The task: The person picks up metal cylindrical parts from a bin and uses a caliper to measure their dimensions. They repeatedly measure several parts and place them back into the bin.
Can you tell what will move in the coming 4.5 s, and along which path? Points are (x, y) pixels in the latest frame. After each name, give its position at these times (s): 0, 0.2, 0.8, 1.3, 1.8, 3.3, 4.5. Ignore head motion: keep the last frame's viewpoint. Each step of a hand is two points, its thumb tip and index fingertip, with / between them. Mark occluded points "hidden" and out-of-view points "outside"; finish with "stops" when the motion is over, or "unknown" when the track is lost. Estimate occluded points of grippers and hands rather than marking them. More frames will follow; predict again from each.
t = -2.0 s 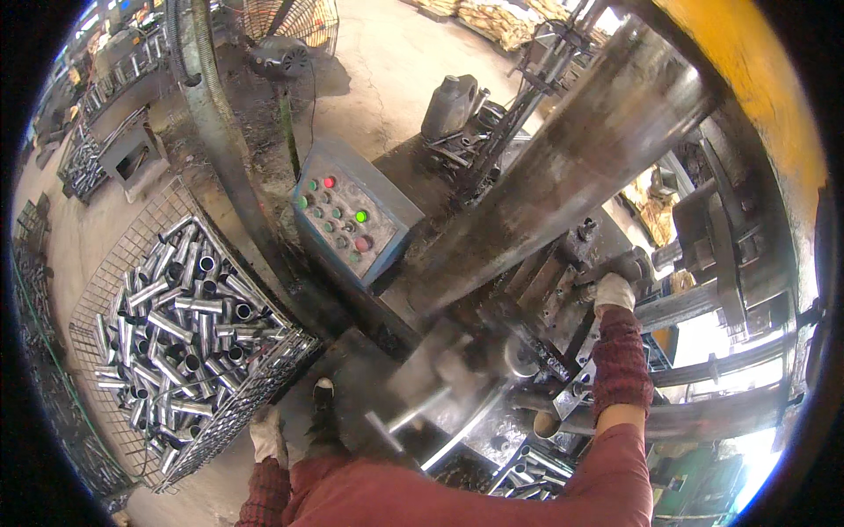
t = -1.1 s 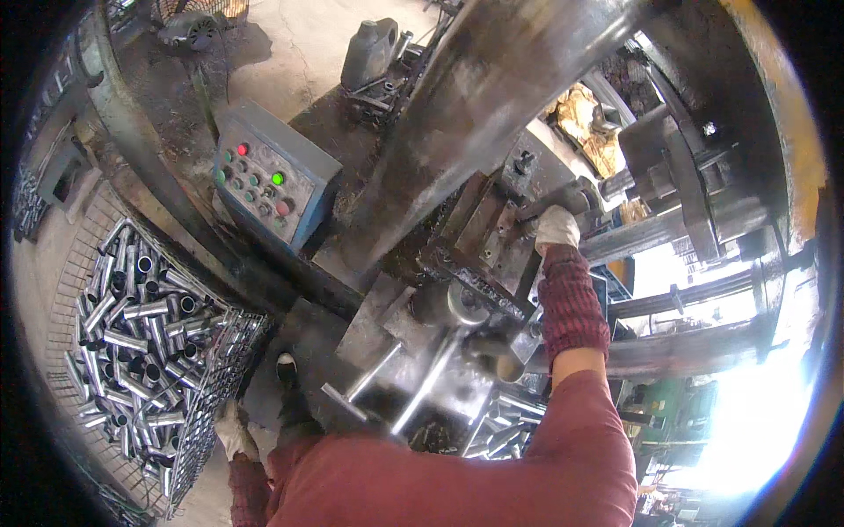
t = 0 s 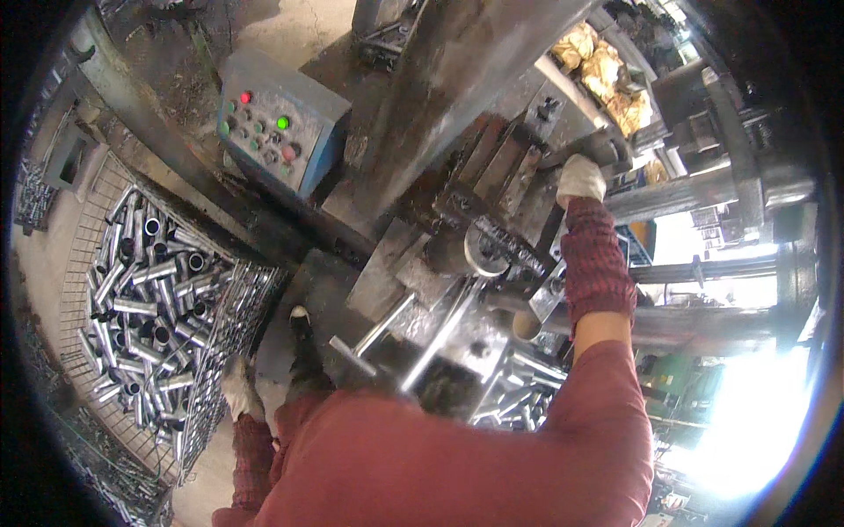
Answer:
shiny threaded press rod: (646, 140) (646, 140) (646, 140) (646, 140) (646, 140) (630, 147) (627, 146)
left hand: (242, 364)/(245, 360) (246, 361)/(244, 356) (245, 316)/(247, 316) (247, 315)/(252, 308) (229, 309)/(229, 309) (239, 327)/(239, 326) (245, 332)/(240, 328)
right hand: (568, 181)/(570, 175) (573, 177)/(578, 173) (405, 376)/(406, 375) (443, 356)/(455, 347) (455, 338)/(467, 324) (613, 162)/(611, 152) (613, 180)/(615, 167)

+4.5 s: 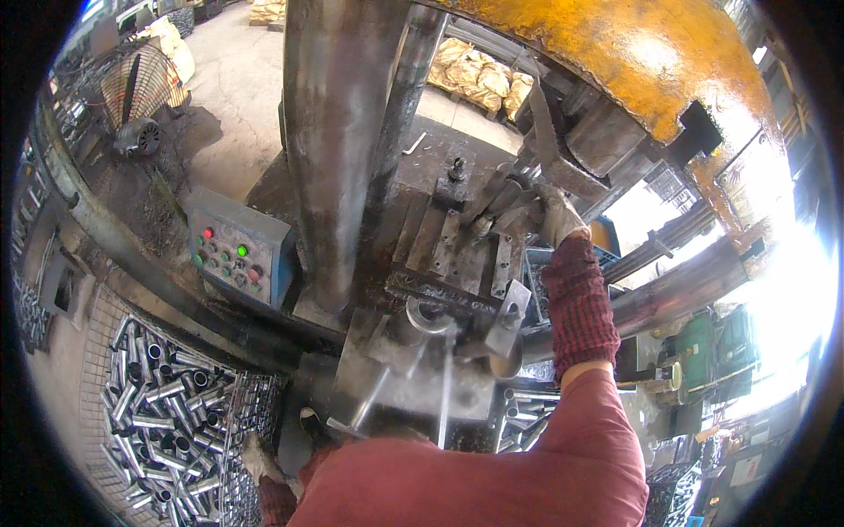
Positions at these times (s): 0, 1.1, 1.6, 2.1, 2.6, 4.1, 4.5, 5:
right hand: (534, 207)/(532, 195) (522, 185)/(530, 181) (527, 182)/(541, 171) (534, 198)/(534, 189) (524, 206)/(516, 197) (521, 197)/(522, 193) (534, 188)/(534, 188) (525, 191)/(524, 192)

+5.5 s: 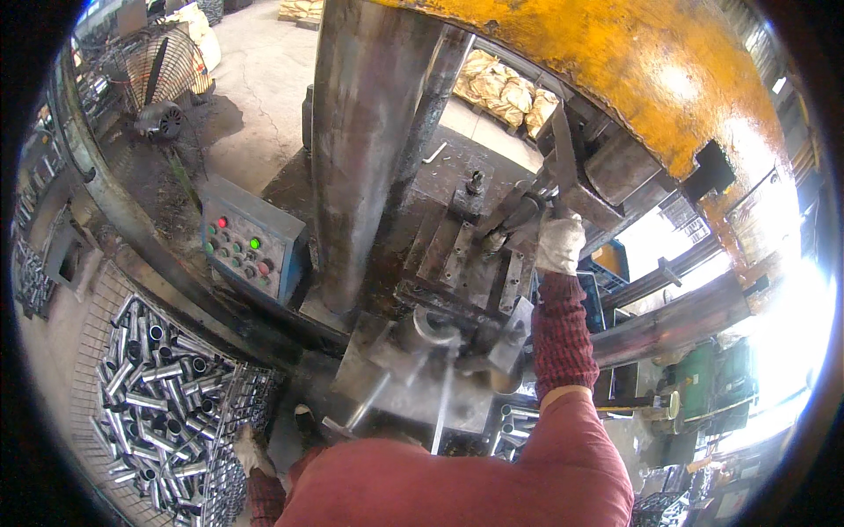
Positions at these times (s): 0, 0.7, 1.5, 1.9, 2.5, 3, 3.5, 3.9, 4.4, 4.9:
right hand: (546, 208)/(552, 205) (538, 216)/(535, 206) (534, 212)/(535, 208) (542, 213)/(546, 206) (545, 214)/(543, 206) (547, 211)/(549, 207) (538, 210)/(539, 206) (551, 208)/(558, 208) (541, 221)/(541, 207) (545, 221)/(547, 213)

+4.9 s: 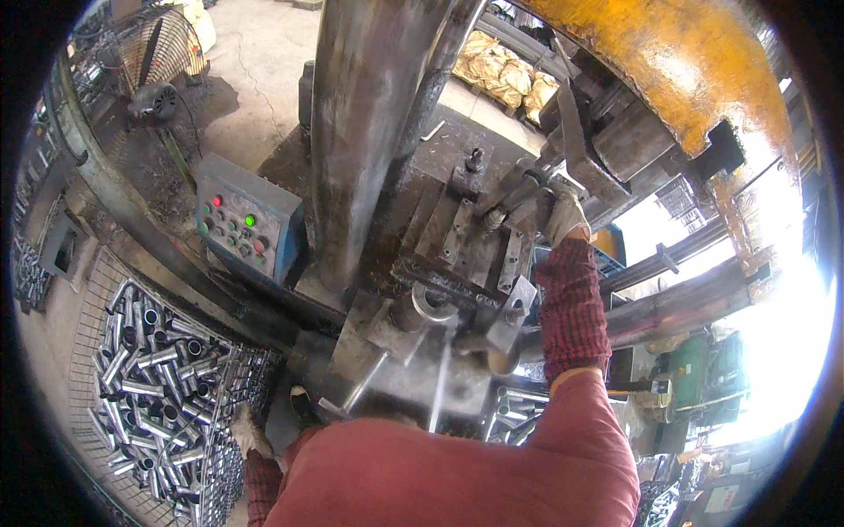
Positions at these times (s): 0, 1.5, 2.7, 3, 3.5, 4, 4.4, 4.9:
left hand: (249, 410)/(245, 413) (244, 415)/(240, 405) (241, 411)/(243, 408) (240, 415)/(242, 408) (243, 412)/(236, 397) (244, 409)/(245, 406) (248, 419)/(246, 416) (244, 415)/(246, 414)
right hand: (545, 201)/(547, 193) (547, 195)/(549, 188) (547, 184)/(543, 190) (543, 197)/(545, 199) (539, 197)/(542, 191) (565, 191)/(544, 179) (547, 186)/(555, 186) (551, 180)/(545, 183)

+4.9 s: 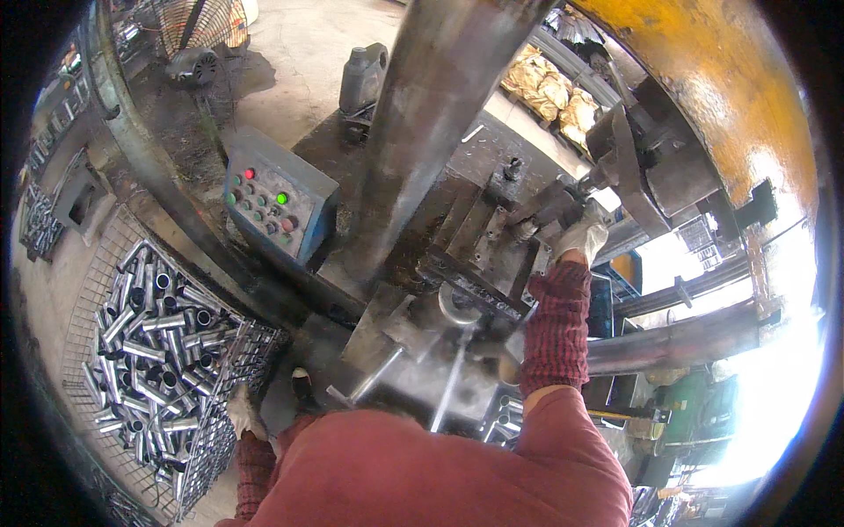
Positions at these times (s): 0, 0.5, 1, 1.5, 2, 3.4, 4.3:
left hand: (245, 391)/(247, 391) (249, 396)/(248, 390) (248, 393)/(246, 387) (241, 394)/(244, 388) (246, 390)/(246, 384) (236, 388)/(242, 389) (268, 352)/(265, 346)
right hand: (585, 200)/(578, 202) (586, 209)/(586, 210) (570, 219)/(573, 208) (580, 196)/(582, 197) (568, 226)/(578, 205) (585, 197)/(585, 204) (431, 391)/(436, 390)

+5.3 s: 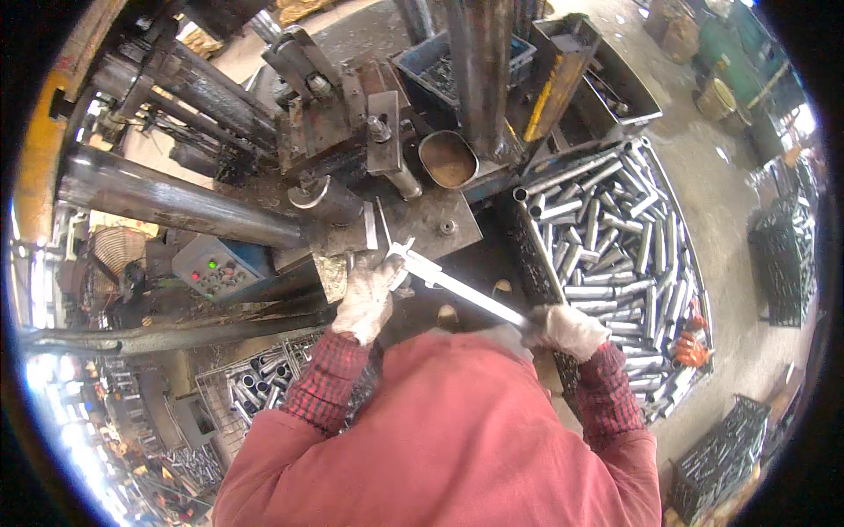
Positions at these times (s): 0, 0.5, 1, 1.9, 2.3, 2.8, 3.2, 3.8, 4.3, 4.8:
steel vernier caliper: (451, 285) (485, 291) (486, 307) (572, 255) (605, 310) (597, 236) (614, 219) (630, 256) (628, 264) (631, 266)
small round metal die with centre hole: (447, 227) (447, 227) (447, 227) (447, 227) (435, 230) (577, 256) (588, 249) (608, 248) (595, 256) (583, 258)
left hand: (386, 254)/(398, 255) (417, 307)/(419, 310) (420, 284)/(437, 282) (474, 282)/(449, 269) (447, 237)/(435, 229) (577, 266)/(583, 241) (599, 277)/(598, 233) (624, 278)/(616, 250) (609, 282)/(605, 260) (591, 283)/(593, 252)
right hand: (525, 340)/(531, 330) (475, 303)/(491, 301) (459, 308)/(490, 315) (564, 268)/(569, 261) (601, 309)/(598, 322) (575, 248)/(565, 263) (613, 234)/(586, 247) (627, 276)/(631, 268) (626, 282)/(632, 276) (627, 283)/(634, 277)

